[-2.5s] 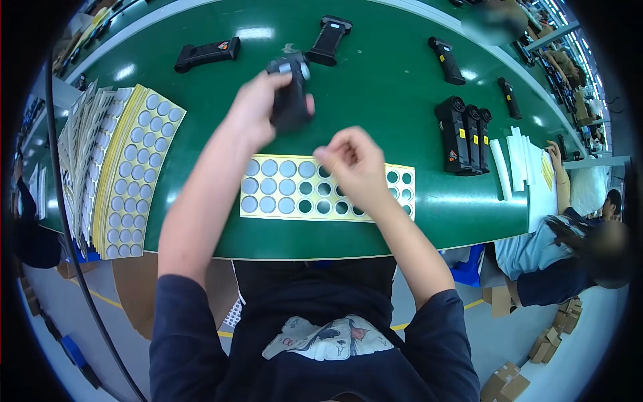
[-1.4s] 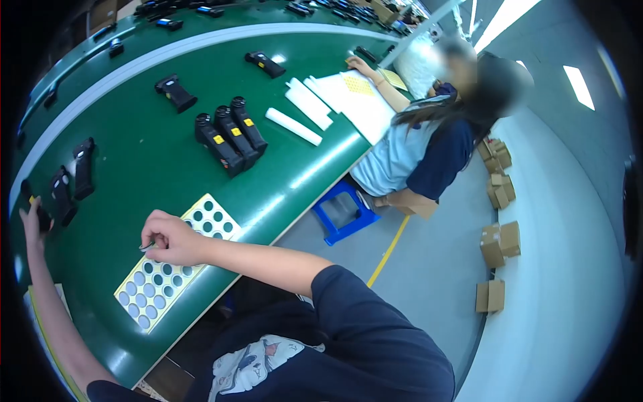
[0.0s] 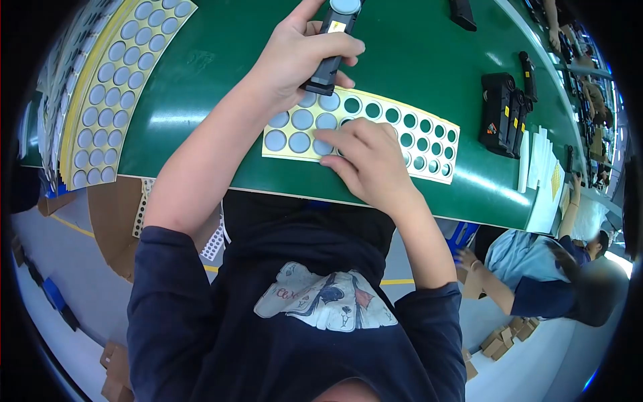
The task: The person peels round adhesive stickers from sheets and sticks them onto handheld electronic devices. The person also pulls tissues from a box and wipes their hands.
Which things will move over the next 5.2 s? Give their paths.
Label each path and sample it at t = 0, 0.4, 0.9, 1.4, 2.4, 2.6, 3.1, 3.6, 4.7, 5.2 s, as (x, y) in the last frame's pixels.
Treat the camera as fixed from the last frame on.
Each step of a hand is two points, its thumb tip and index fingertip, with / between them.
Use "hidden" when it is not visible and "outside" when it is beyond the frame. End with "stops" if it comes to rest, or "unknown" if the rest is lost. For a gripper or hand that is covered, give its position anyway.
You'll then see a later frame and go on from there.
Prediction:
black handheld blower: (332, 42) (342, 43) (334, 64) outside stops
black handheld blower: outside outside outside outside outside outside (351, 10) outside (342, 33) outside
round grey sticker: (323, 146) (379, 136) (358, 43) outside hidden hidden hidden hidden hidden hidden
round grey sticker: hidden hidden hidden hidden (337, 122) (397, 90) outside outside hidden hidden
round grey sticker: hidden hidden hidden hidden hidden hidden hidden (339, 83) (378, 4) hidden
left hand: (352, 48)/outside (343, 13)/outside (355, 29)/(355, 6) outside (336, 36)/outside (333, 36)/outside (353, 51)/outside (329, 4)/outside (345, 2)/outside outside
right hand: (328, 160)/(323, 143) (367, 133)/(389, 121) (403, 36)/(415, 58) (530, 350)/outside (337, 130)/(338, 110) (384, 87)/(405, 86) outside/(367, 6) (341, 83)/(345, 66) (390, 3)/(406, 24) (307, 138)/(308, 119)

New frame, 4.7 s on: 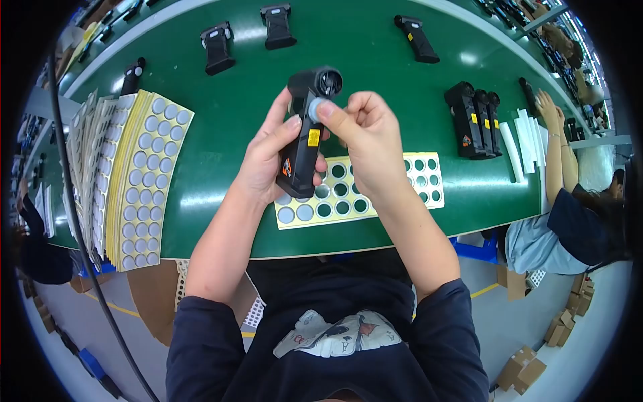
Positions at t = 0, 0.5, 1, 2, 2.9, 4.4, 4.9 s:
black handheld blower: (304, 133) (220, 26) (180, 52) stops
black handheld blower: (278, 27) (278, 27) (256, 15) (267, 158) (241, 132) (302, 163) (249, 85)
round grey sticker: hidden hidden (315, 218) (285, 130) (239, 107) hidden hidden
round grey sticker: hidden hidden hidden hidden (288, 199) (303, 136) (256, 58)
left hand: (293, 116)/(297, 87) (230, 38)/(218, 18) (250, 37)/(233, 26) (304, 167)/(262, 94) (260, 123)/(241, 88) (280, 145)/(282, 107) (239, 69)/(249, 64)
right hand: (326, 106)/(346, 115) (303, 224)/(298, 211) (310, 228)/(327, 219) (283, 134)/(296, 128) (294, 213)/(285, 197) (304, 138)/(312, 143) (302, 169)/(315, 146)

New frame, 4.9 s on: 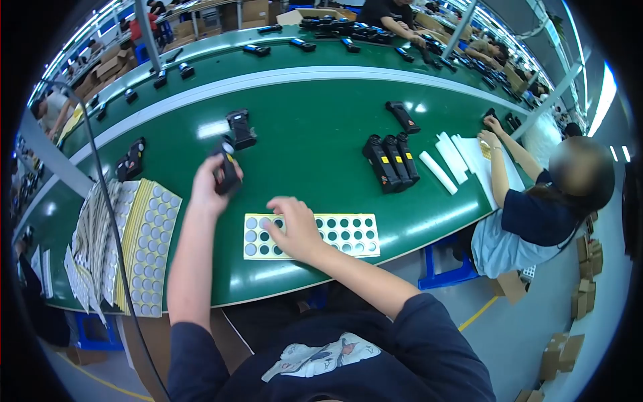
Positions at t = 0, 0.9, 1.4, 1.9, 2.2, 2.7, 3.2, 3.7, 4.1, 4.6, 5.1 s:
black handheld blower: (226, 168) (223, 136) (223, 136) (223, 136) (223, 136) (223, 136) hidden hidden hidden hidden hidden
black handheld blower: (241, 129) (241, 129) (247, 125) (273, 158) (298, 190) (301, 191) (301, 194) (285, 196) (284, 185) (296, 197) (268, 130)
round grey sticker: (250, 249) (250, 249) (276, 253) (300, 255) (333, 199) (302, 185) (303, 186) hidden hidden hidden hidden
round grey sticker: (265, 223) (265, 223) (265, 223) (265, 223) hidden hidden hidden (307, 234) (331, 183) (286, 192) hidden
left hand: (218, 157)/(224, 154) (244, 345)/(223, 309) (248, 127)/(230, 109) (300, 150)/(268, 130) (314, 200)/(282, 167) (309, 208)/(285, 164) (313, 210)/(290, 168) (289, 185)/(257, 171) (270, 176)/(277, 161) (282, 191)/(286, 180) (309, 158)/(303, 133)
right hand: (267, 221)/(273, 205) (289, 253)/(276, 237) (307, 258)/(300, 244) (306, 261)/(309, 251) (326, 206)/(337, 196) (301, 184)/(306, 183) (302, 184)/(314, 185) (309, 239)/(301, 232) (323, 190)/(329, 179) (297, 186)/(313, 188) (300, 247)/(299, 236)

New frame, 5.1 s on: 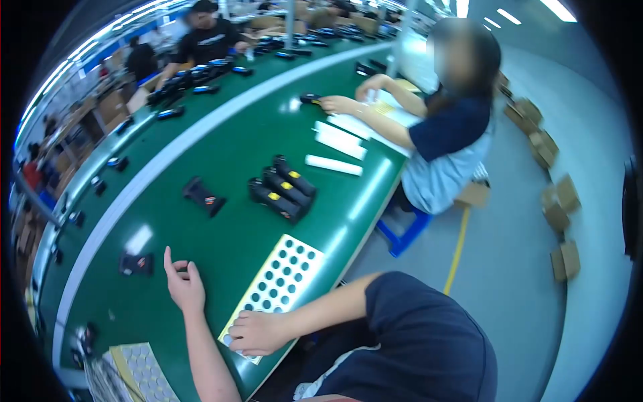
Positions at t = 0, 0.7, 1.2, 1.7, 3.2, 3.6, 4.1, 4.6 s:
black handheld blower: (204, 196) (204, 206) (181, 202) (197, 317) (175, 321) (170, 329) (179, 329) (179, 328)
round grey sticker: hidden hidden hidden (233, 324) (159, 320) hidden hidden hidden
left hand: (189, 267)/(167, 249) (196, 204)/(174, 204) (180, 194)/(169, 189) (191, 311)/(170, 295) (175, 322)/(152, 315) (159, 330)/(154, 315) (166, 331)/(175, 318) (168, 333)/(173, 316)
right hand: (246, 354)/(236, 347) (244, 349)/(245, 343) (245, 347)/(242, 339) (236, 329)/(235, 317) (233, 353)/(225, 349) (231, 348)/(223, 337) (234, 353)/(229, 346) (231, 352)/(226, 345)

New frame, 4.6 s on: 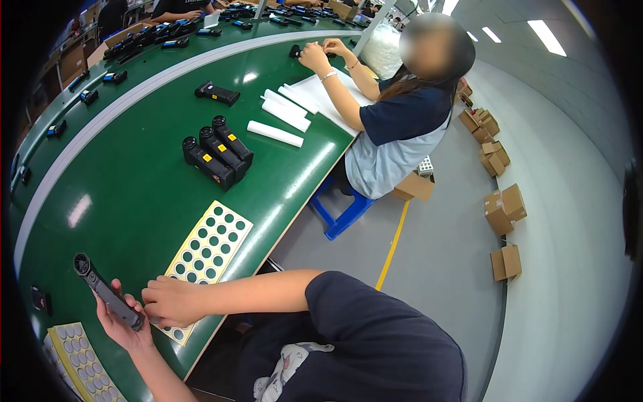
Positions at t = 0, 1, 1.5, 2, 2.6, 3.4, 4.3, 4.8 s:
black handheld blower: (109, 292) (113, 291) (111, 289) (120, 277) (124, 288) stops
yellow sheet of round stickers: (203, 269) (201, 265) (201, 257) (203, 259) (201, 263) (205, 264) (206, 258) (212, 258)
round grey sticker: hidden (152, 305) (147, 271) (147, 277) (144, 279) (148, 275) (152, 256) (153, 287)
left hand: (98, 299)/(104, 279) (100, 294)/(97, 274) (104, 285)/(92, 276) (129, 289)/(99, 271) (145, 291)/(139, 289) (140, 286)/(140, 288) (138, 283)/(135, 282) (150, 291)/(145, 275)
right hand: (163, 325)/(158, 316) (155, 317)/(151, 299) (145, 274)/(150, 263) (145, 285)/(149, 270) (144, 285)/(146, 272) (147, 279)/(151, 268) (149, 258)/(157, 246) (155, 290)/(155, 279)

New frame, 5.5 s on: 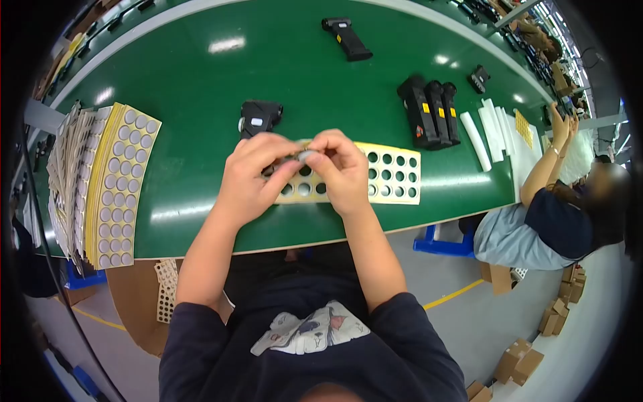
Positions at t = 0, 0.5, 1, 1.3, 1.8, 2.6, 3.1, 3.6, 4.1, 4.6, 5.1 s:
black handheld blower: (258, 123) (258, 123) (258, 123) (258, 123) (258, 123) (262, 144) (272, 243) (282, 241) (276, 222) (254, 145) (271, 154)
yellow sheet of round stickers: (340, 174) (349, 177) (283, 93) (105, 274) (177, 302) stops
round grey sticker: (306, 156) (300, 161) (333, 211) (452, 195) (398, 175) (400, 172) (406, 138) (399, 136) (348, 199) (348, 198) (363, 195)
left hand: (294, 166)/(299, 143) (286, 167)/(284, 165) (191, 171)/(185, 167) (122, 325)/(113, 318) (179, 323)/(172, 318) (270, 157)/(253, 99) (273, 261)/(278, 214) (288, 261)/(281, 202) (298, 240)/(256, 177) (276, 155)/(228, 116) (292, 165)/(241, 113)
right hand: (308, 157)/(311, 147) (307, 155)/(310, 149) (342, 206)/(338, 204) (466, 204)/(462, 184) (394, 181)/(405, 171) (403, 181)/(417, 183) (402, 154)/(422, 151) (397, 144)/(402, 140) (366, 196)/(360, 198) (326, 190)/(331, 179) (361, 196)/(356, 187)

